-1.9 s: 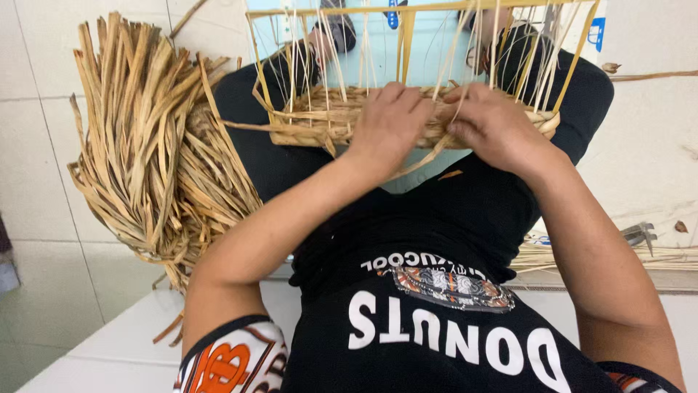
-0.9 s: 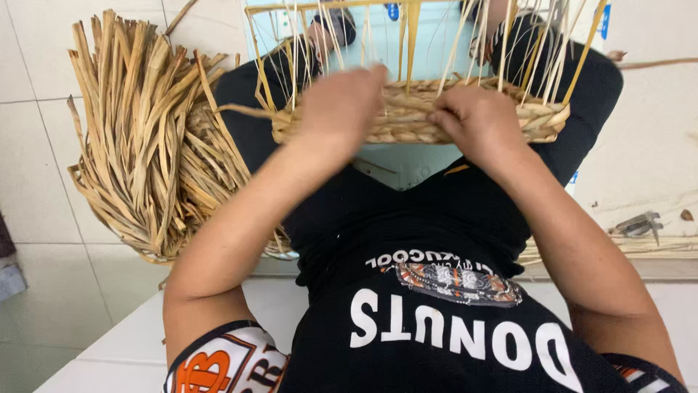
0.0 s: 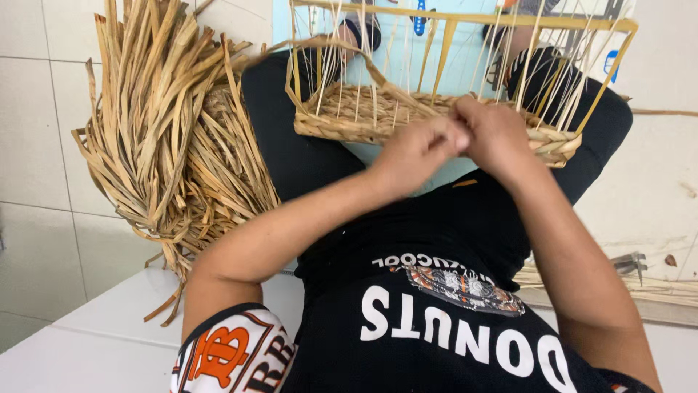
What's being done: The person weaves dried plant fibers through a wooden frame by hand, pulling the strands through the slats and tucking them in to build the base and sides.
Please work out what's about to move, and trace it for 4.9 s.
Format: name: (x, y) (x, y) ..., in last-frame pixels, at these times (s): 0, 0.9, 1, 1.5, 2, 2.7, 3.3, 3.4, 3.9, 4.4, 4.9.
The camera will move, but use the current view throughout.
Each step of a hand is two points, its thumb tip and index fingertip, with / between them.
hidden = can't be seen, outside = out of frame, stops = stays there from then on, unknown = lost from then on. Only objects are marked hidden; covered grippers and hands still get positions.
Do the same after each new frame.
woven basket with yellow frame: (447, 87) (443, 91) (444, 89) (446, 90) (449, 84) (444, 91) (446, 94) (451, 93) (466, 92) (474, 85) (476, 94)
long dried fiber weaving strand: (354, 51) (350, 83) (352, 82) (343, 84) (345, 78) (347, 84) (348, 84) (351, 85) (378, 114) (466, 54) (318, 217)
left hand: (458, 134)/(454, 141) (425, 165)/(431, 142) (423, 163)/(423, 145) (404, 130)/(411, 125) (388, 133)/(398, 117) (423, 97)/(423, 94) (423, 104)/(414, 82) (422, 109)/(413, 77) (429, 126)/(433, 115) (425, 165)/(421, 160) (411, 146)/(403, 144)
right hand: (455, 124)/(461, 118) (453, 121)/(451, 114) (454, 121)/(451, 114) (433, 137)/(441, 116) (433, 116)/(444, 123) (430, 120)/(440, 117) (430, 131)/(428, 124) (436, 131)/(432, 125) (456, 127)/(461, 120) (441, 108)/(441, 111) (367, 194)/(358, 171)

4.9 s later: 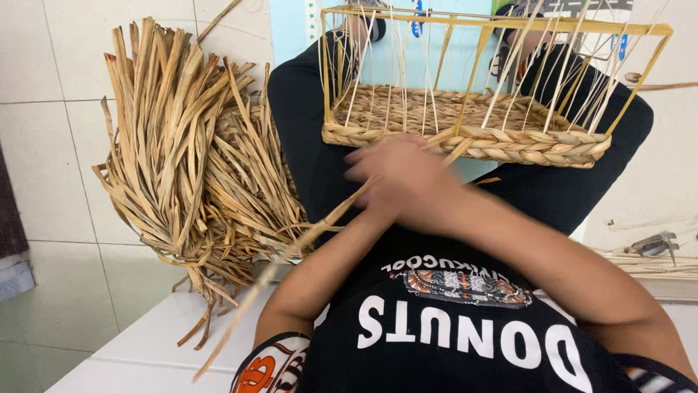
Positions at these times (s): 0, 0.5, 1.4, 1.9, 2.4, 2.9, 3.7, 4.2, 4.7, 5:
woven basket with yellow frame: (478, 92) (478, 95) (476, 95) (472, 96) (460, 96) (477, 96) stops
long dried fiber weaving strand: (327, 222) (342, 158) (380, 119) (371, 139) (316, 122) (357, 152) (312, 159) (339, 152) (348, 139) (337, 148)
left hand: (416, 147)/(408, 145) (418, 153)/(419, 146) (431, 127)/(425, 137) (445, 113)/(449, 120) (411, 140)/(408, 110) (317, 159)/(318, 160) (412, 136)/(409, 132) (426, 171)/(426, 160) (410, 104)/(411, 122) (406, 144)/(431, 126)
right hand: (373, 198)/(363, 176) (466, 122)/(464, 120) (449, 133)/(457, 130) (448, 147)/(452, 140) (429, 138)/(421, 131) (449, 119)/(446, 119) (441, 126)/(444, 125) (435, 134)/(437, 130) (440, 133)/(438, 129) (421, 135)/(428, 127)

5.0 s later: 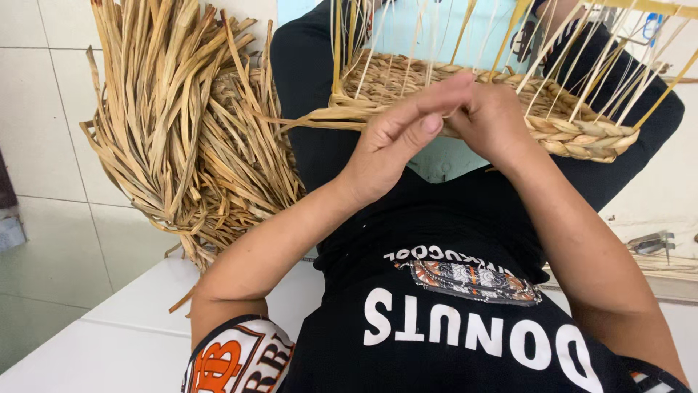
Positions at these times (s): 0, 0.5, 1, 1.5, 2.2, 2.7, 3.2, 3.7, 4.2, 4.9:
woven basket with yellow frame: (499, 74) (493, 75) (482, 79) (466, 79) (476, 65) (478, 66) (494, 65) (496, 64) (504, 65) (497, 71)
long dried fiber weaving strand: (344, 122) (322, 126) (329, 126) (323, 114) (326, 115) (324, 115) (339, 120) (323, 121) stops
dried plant fiber strand: hidden hidden hidden hidden hidden (214, 135) (211, 64) (356, 132) (344, 128) (341, 131)
left hand: (431, 122)/(460, 102) (416, 110)/(418, 105) (218, 102)/(217, 101) (225, 130)/(222, 134) (220, 154)/(214, 154) (221, 138)/(218, 147) (213, 85)/(207, 66) (428, 148)/(434, 103) (430, 114)/(432, 109) (429, 105)/(428, 102)
right hand: (436, 113)/(444, 105) (447, 100)/(451, 107) (449, 99)/(449, 97) (457, 94)/(456, 89) (455, 95)/(455, 91) (455, 95)/(454, 91) (480, 93)/(493, 83) (463, 118)/(458, 106) (465, 120)/(464, 110) (447, 128)/(447, 124)

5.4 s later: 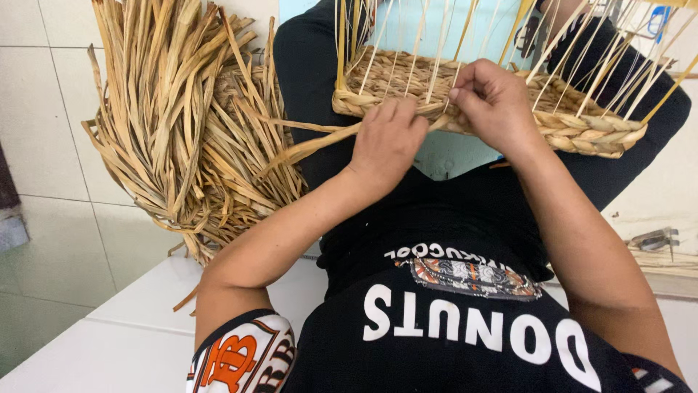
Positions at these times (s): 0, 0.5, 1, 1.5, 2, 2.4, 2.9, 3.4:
dried plant fiber strand: (344, 133) (315, 139) (391, 31) (385, 39) (369, 113) (307, 104) (327, 51) (393, 34)
left hand: (420, 134)/(421, 126) (412, 91)/(422, 64) (412, 107)/(413, 100) (437, 113)/(446, 114) (404, 136)/(395, 116) (382, 89)/(384, 80) (396, 107)/(400, 96) (415, 86)/(413, 84)
right hand: (453, 92)/(457, 95) (444, 99)/(454, 95) (438, 97)/(441, 97) (429, 105)/(442, 99) (436, 94)/(432, 86) (440, 86)/(452, 86) (420, 104)/(428, 96) (426, 105)/(438, 98)

